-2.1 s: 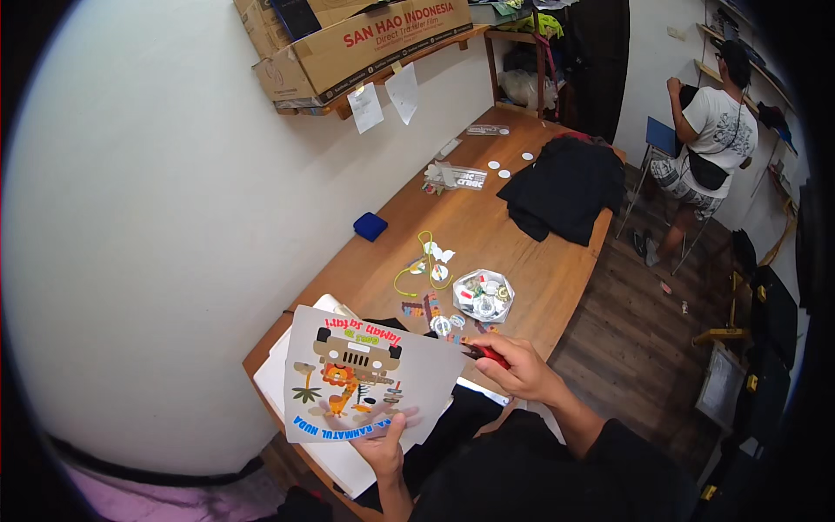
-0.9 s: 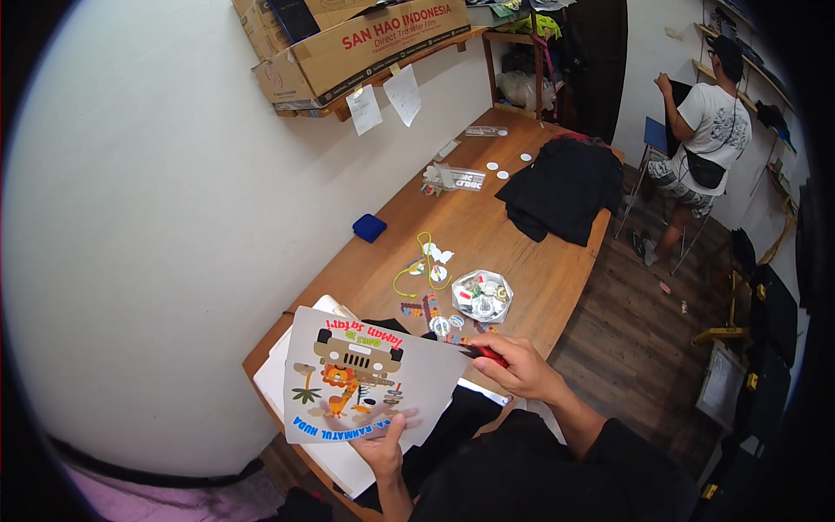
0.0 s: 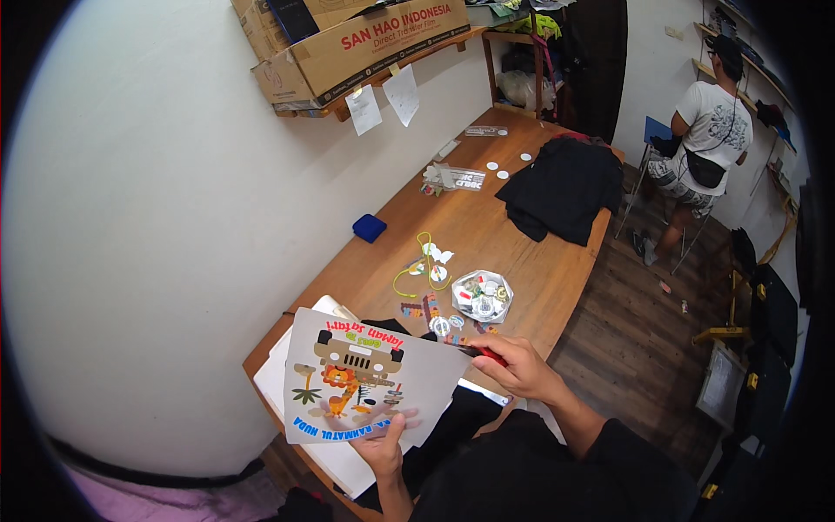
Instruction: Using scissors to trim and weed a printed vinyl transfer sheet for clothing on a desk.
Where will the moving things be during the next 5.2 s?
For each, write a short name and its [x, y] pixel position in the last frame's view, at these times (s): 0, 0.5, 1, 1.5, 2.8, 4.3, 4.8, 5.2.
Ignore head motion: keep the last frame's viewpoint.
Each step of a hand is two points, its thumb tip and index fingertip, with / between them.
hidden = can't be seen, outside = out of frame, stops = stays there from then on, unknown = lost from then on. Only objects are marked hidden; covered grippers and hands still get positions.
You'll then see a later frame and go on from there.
safari print transfer sheet: [368, 382] [368, 390] [334, 442] [292, 477] [335, 509] [388, 480] [383, 487] [396, 488]
red-handled snip scissors: [485, 354] [486, 363] [440, 445] [360, 498] [433, 499] [513, 460] [509, 466] [527, 468]
left hand: [395, 413]/[320, 402] [394, 424]/[319, 412] [355, 475]/[290, 455] [313, 509]/[260, 486] outside [422, 512]/[351, 501] [416, 516]/[347, 506] unknown
right hand: [469, 362]/[466, 343] [471, 374]/[466, 353] [421, 453]/[418, 430] [346, 503]/[344, 484] [421, 506]/[416, 493] [499, 474]/[493, 454] [496, 480]/[491, 460] [514, 481]/[509, 463]

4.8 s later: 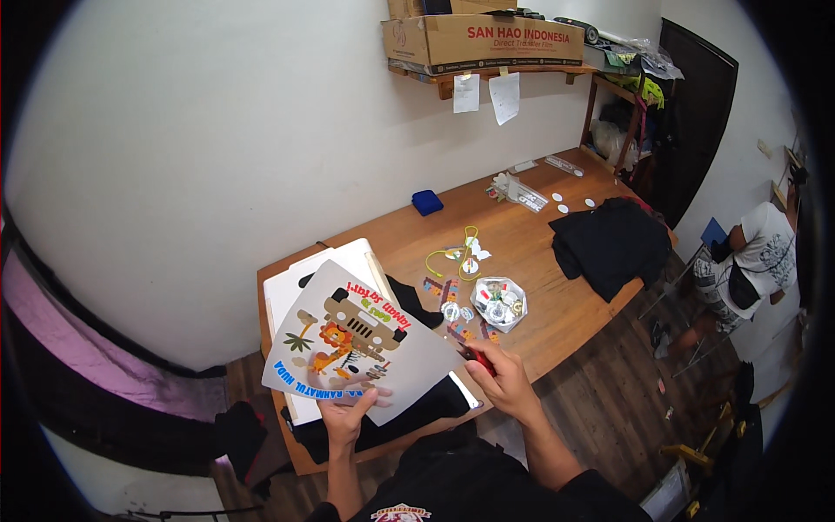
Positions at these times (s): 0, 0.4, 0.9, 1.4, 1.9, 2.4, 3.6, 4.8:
safari print transfer sheet: [356, 345] [368, 348] [383, 352] [390, 350] [390, 355] [399, 356] [410, 360] [413, 358]
red-handled snip scissors: [478, 356] [491, 369] [504, 366] [512, 371] [515, 379] [519, 378] [535, 386] [532, 382]
right hand: [461, 365]/[464, 344] [475, 376]/[477, 356] [488, 372]/[489, 354] [495, 378]/[498, 357] [498, 384]/[501, 364] [503, 385]/[506, 365] [518, 392]/[521, 372] [515, 388]/[519, 369]

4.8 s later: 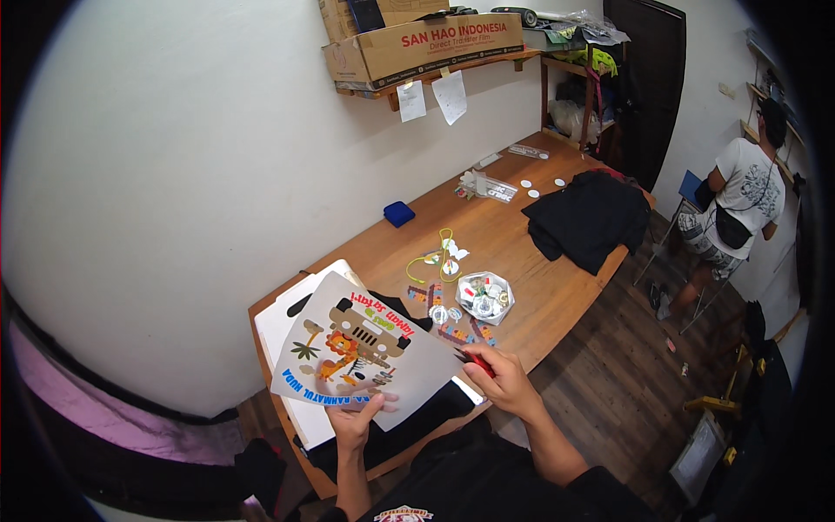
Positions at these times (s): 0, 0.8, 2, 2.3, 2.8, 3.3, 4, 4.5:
safari print transfer sheet: [361, 352] [361, 353] [376, 349] [377, 348] [373, 345] [380, 347] [390, 344] [390, 342]
red-handled snip scissors: [476, 360] [475, 362] [491, 355] [492, 353] [485, 352] [495, 352] [503, 350] [501, 347]
left hand: [375, 396]/[341, 363] [375, 396]/[353, 368] [390, 393]/[355, 360] [390, 392]/[367, 364] [386, 389]/[367, 363] [393, 391]/[361, 360] [401, 386]/[376, 359] [402, 386]/[384, 359]
right hand: [459, 368]/[461, 349] [459, 371]/[460, 353] [475, 361]/[476, 347] [475, 359]/[476, 345] [469, 359]/[469, 342] [477, 359]/[477, 344] [486, 355]/[485, 342] [484, 354]/[485, 338]

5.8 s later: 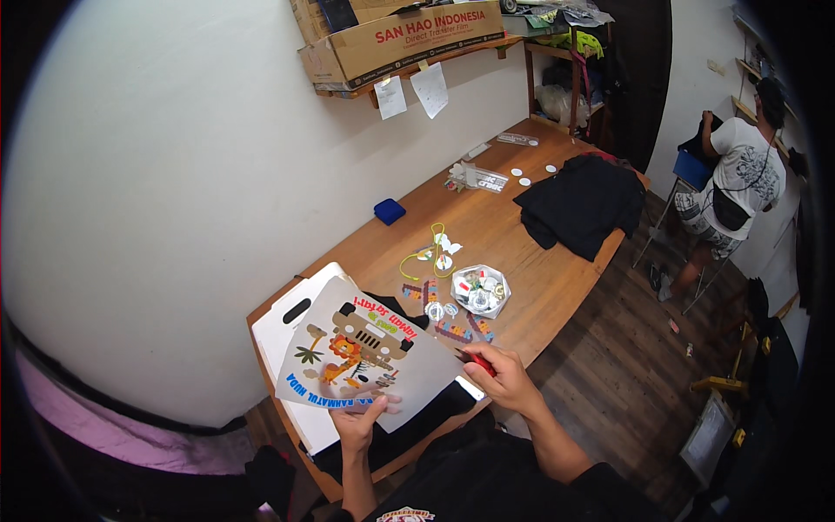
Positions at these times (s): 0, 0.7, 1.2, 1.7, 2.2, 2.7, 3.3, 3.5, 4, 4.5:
safari print transfer sheet: [365, 354] [370, 355] [373, 357] stops
red-handled snip scissors: [476, 360] [483, 361] [489, 361] [493, 363] stops
left hand: [378, 397]/[353, 369] [383, 398]/[331, 365] [387, 399]/[371, 376] [390, 401]/[372, 377] [392, 402]/[353, 370] [395, 402]/[348, 368] [392, 402]/[345, 367] [391, 401]/[355, 370] [390, 401]/[348, 368] [389, 404]/[339, 368]
right hand: [460, 366]/[458, 352] [467, 367]/[464, 354] [472, 369]/[469, 356] [477, 371]/[474, 358] [482, 372]/[478, 361] [484, 372]/[482, 360] [481, 375]/[480, 362] stops

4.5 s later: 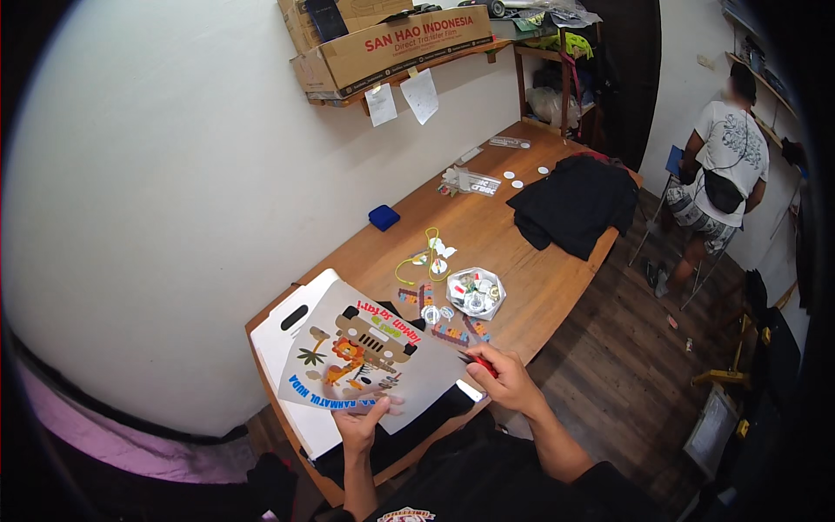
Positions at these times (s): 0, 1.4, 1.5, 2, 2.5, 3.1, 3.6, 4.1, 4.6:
safari print transfer sheet: [367, 356] [368, 354] [368, 354] [367, 356] [370, 355] [372, 358] [380, 353] [386, 354] [393, 355]
red-handled snip scissors: [479, 360] [477, 358] [477, 358] [473, 358] [476, 357] [480, 360] [488, 353] [492, 356] [501, 353]
left hand: [379, 398]/[332, 365] [381, 396]/[334, 364] [381, 396]/[335, 364] [378, 397]/[336, 363] [380, 396]/[352, 366] [386, 399]/[372, 378] [390, 395]/[371, 370] [398, 399]/[376, 370] [402, 398]/[389, 378]
right hand: [463, 368]/[462, 358] [460, 365]/[461, 353] [459, 364]/[461, 354] [457, 365]/[457, 354] [460, 364]/[460, 353] [464, 364]/[462, 355] [471, 357]/[469, 348] [475, 362]/[477, 350] [484, 360]/[484, 349]

